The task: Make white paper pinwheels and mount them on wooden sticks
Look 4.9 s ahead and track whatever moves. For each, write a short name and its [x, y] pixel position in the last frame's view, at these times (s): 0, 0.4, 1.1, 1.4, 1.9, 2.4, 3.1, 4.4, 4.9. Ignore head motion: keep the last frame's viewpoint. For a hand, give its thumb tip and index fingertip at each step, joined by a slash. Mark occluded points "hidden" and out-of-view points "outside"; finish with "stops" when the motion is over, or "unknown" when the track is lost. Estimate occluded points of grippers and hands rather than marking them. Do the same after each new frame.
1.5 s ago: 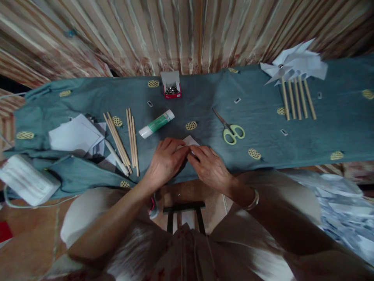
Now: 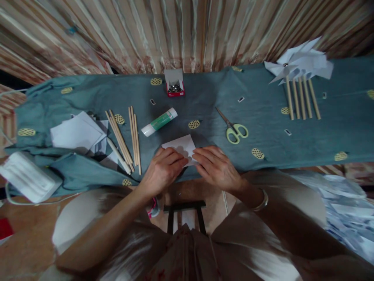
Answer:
left hand: [186, 165]/[189, 162] [181, 165]/[185, 164] [175, 172]/[171, 174] [179, 181]/[185, 170] [175, 160]/[178, 156] [175, 168]/[179, 161] [190, 185]/[194, 167] [191, 184]/[191, 161] [192, 185]/[192, 162]
right hand: [199, 163]/[192, 160] [201, 163]/[194, 164] [184, 149]/[182, 152] [183, 149]/[182, 152] [191, 153]/[185, 154] [190, 155]/[189, 156] [190, 147]/[190, 150] stops

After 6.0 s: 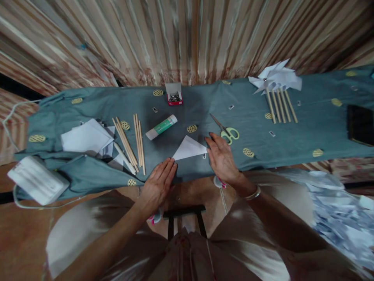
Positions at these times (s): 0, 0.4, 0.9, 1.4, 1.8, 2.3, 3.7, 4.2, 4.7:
white paper sheet: [189, 149] [188, 149] [189, 133] [174, 133] [169, 133] [164, 125] [170, 129] stops
green-handled scissors: [224, 130] [224, 130] [224, 130] [223, 130] [210, 130] [192, 153] [195, 156] stops
left hand: [172, 182]/[178, 165] [170, 183]/[177, 166] [191, 154]/[189, 149] [179, 136]/[175, 137] [183, 142]/[176, 140] [176, 133]/[170, 131] [184, 137]/[179, 134] [185, 137]/[180, 134] [186, 139]/[182, 135]
right hand: [208, 150]/[203, 138] [192, 148]/[193, 133] [194, 140]/[196, 132] [227, 135]/[228, 130] [212, 137]/[213, 133] [190, 159]/[184, 154] [191, 167]/[186, 159] stops

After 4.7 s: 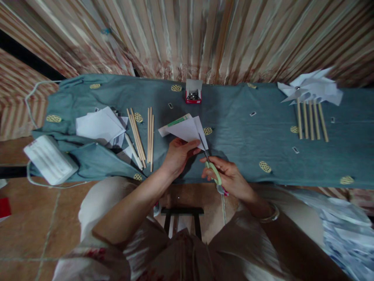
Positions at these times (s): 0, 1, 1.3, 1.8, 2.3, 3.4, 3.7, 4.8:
white paper sheet: [188, 130] [191, 134] [193, 135] [202, 139] [206, 144] [198, 142] [188, 135] [210, 153]
green-handled scissors: [209, 162] [210, 161] [211, 161] [217, 162] [220, 160] [240, 150] [223, 168] [245, 142]
left hand: [203, 142]/[197, 137] [204, 140]/[198, 139] [207, 143]/[201, 140] [217, 147]/[210, 147] [223, 152]/[215, 151] [214, 147]/[207, 142] [206, 141]/[198, 132] [218, 168]/[214, 157]
right hand: [204, 172]/[199, 164] [204, 171]/[201, 163] [206, 171]/[202, 163] [211, 169]/[208, 168] [215, 167]/[212, 169] [235, 152]/[227, 159] [230, 164]/[217, 173] [228, 147]/[221, 144]

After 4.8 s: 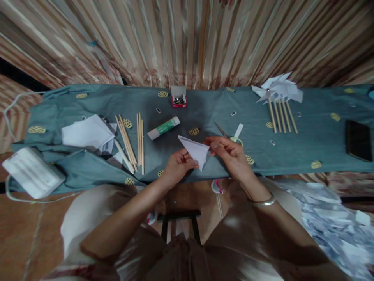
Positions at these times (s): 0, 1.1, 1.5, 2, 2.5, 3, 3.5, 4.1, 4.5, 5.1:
white paper sheet: [196, 151] [192, 155] [193, 156] [190, 156] stops
left hand: [204, 163]/[201, 155] [184, 158]/[184, 141] [189, 170]/[192, 165] [185, 171]/[189, 169] [182, 167]/[186, 155] [182, 166]/[187, 159] [188, 179]/[197, 166] [190, 181]/[197, 165] stops
right hand: [211, 143]/[205, 141] [203, 152]/[200, 145] [209, 161]/[199, 155] [201, 163]/[197, 166] [199, 157]/[198, 160] [196, 154]/[198, 158] [196, 153]/[198, 157] [196, 152]/[197, 156] [195, 151]/[197, 155] [197, 157]/[197, 149]

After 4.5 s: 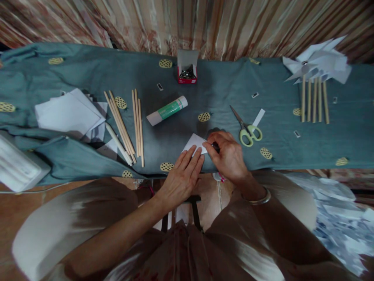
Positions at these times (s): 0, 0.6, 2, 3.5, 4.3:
white paper sheet: [195, 144] [196, 144] [194, 151] [192, 130] [196, 122]
green-handled scissors: [245, 128] [245, 128] [245, 128] [242, 127] [244, 115]
left hand: [197, 175]/[204, 158] [197, 175]/[203, 157] [174, 181]/[180, 165] [184, 135]/[180, 136] [187, 127]/[186, 126]
right hand: [205, 142]/[206, 146] [206, 148]/[206, 139] [208, 151]/[208, 153] [249, 130]/[245, 125] [247, 124]/[246, 117]

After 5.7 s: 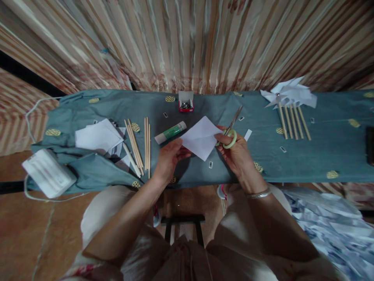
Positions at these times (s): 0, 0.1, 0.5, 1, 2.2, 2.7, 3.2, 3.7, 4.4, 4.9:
white paper sheet: [202, 138] [199, 140] [177, 128] [177, 127] [178, 128] [181, 130] [183, 131] [183, 131] [181, 131] [172, 125]
green-handled scissors: [229, 131] [226, 132] [203, 151] [198, 161] [197, 161] [197, 160] [197, 159] [197, 160] [197, 161] [211, 157]
left hand: [187, 140]/[187, 147] [192, 143]/[190, 148] [173, 129]/[176, 133] [173, 131]/[179, 132] [174, 132]/[179, 133] [177, 134]/[181, 136] [179, 135]/[183, 137] [178, 135]/[183, 138] [177, 135]/[181, 137] [170, 129]/[170, 131]
right hand: [213, 136]/[216, 130] [210, 137]/[214, 131] [202, 152]/[195, 153] [194, 170]/[189, 167] [191, 171]/[189, 167] [190, 170]/[190, 165] [190, 168]/[190, 165] [190, 170]/[190, 166] [190, 170]/[190, 167] [206, 163]/[205, 161]

